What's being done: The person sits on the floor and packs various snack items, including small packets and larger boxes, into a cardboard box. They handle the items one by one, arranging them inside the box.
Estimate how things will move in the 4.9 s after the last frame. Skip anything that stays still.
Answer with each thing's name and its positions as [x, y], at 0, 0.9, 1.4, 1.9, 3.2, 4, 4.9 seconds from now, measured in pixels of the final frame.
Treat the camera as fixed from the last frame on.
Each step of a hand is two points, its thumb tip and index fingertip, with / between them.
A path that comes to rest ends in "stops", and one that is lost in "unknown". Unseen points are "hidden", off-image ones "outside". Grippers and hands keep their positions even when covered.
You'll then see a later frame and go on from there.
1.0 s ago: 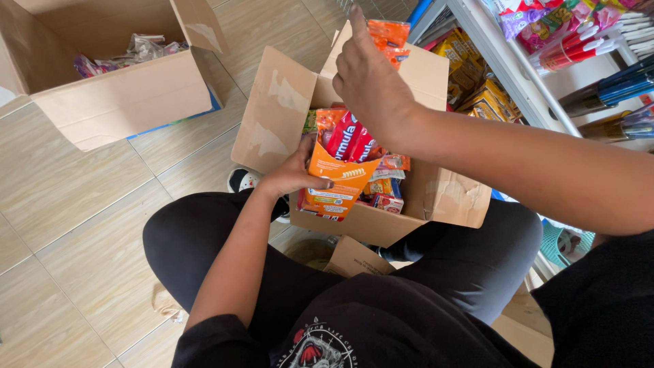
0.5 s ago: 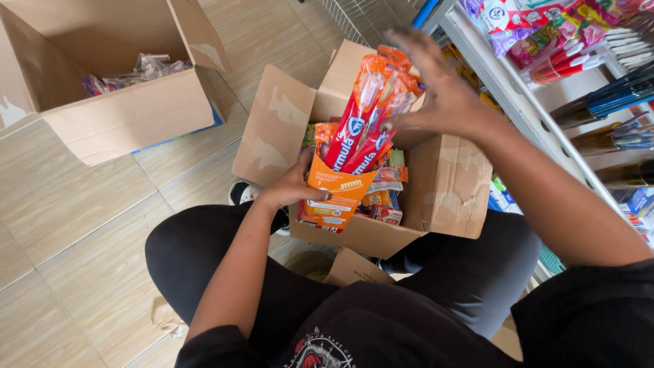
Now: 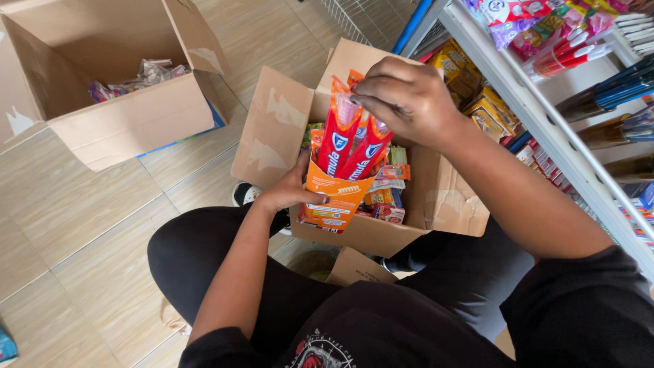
orange toothbrush display carton: [334, 196] [329, 200] [311, 189] [282, 175] [294, 172] [368, 209] [373, 216]
red Formula toothbrush pack: [384, 173] [368, 173] [364, 174] [362, 146] [355, 166] [486, 210] [446, 194]
left hand: [326, 202]/[317, 149] [320, 202]/[313, 151] [300, 194]/[295, 152] [273, 191]/[265, 145] [284, 183]/[273, 136] [351, 226]/[343, 175] [353, 229]/[351, 177]
right hand: [360, 104]/[361, 94] [311, 201]/[290, 144] [388, 180]/[386, 164] [397, 170]/[390, 164] [351, 152]/[345, 151] [541, 234]/[502, 197] [460, 195]/[461, 192]

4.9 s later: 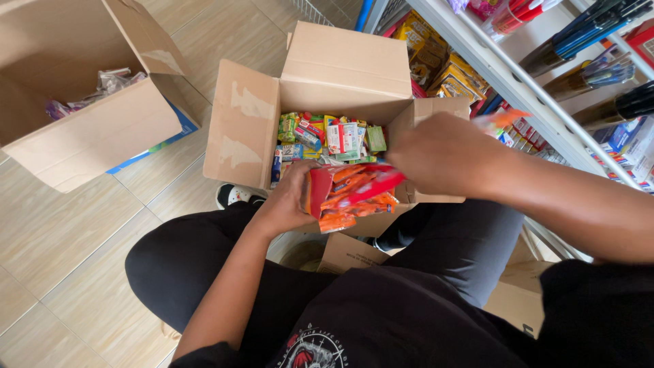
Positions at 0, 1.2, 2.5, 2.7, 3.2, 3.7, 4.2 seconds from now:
orange toothbrush display carton: [342, 199] [323, 176] [314, 182] [307, 181] [226, 104] [233, 109] [225, 114]
red Formula toothbrush pack: [409, 169] [361, 121] hidden hidden hidden hidden hidden
left hand: [325, 215]/[315, 163] [314, 205]/[293, 152] [312, 200]/[291, 153] [302, 195]/[285, 153] [231, 126]/[200, 95] [237, 129]/[218, 110] [237, 145]/[223, 132]
right hand: [418, 168]/[419, 164] [361, 130]/[360, 125] [252, 181]/[248, 137] [268, 158]/[243, 112] [376, 188]/[377, 163] [354, 210]/[347, 200] [357, 217]/[341, 206]

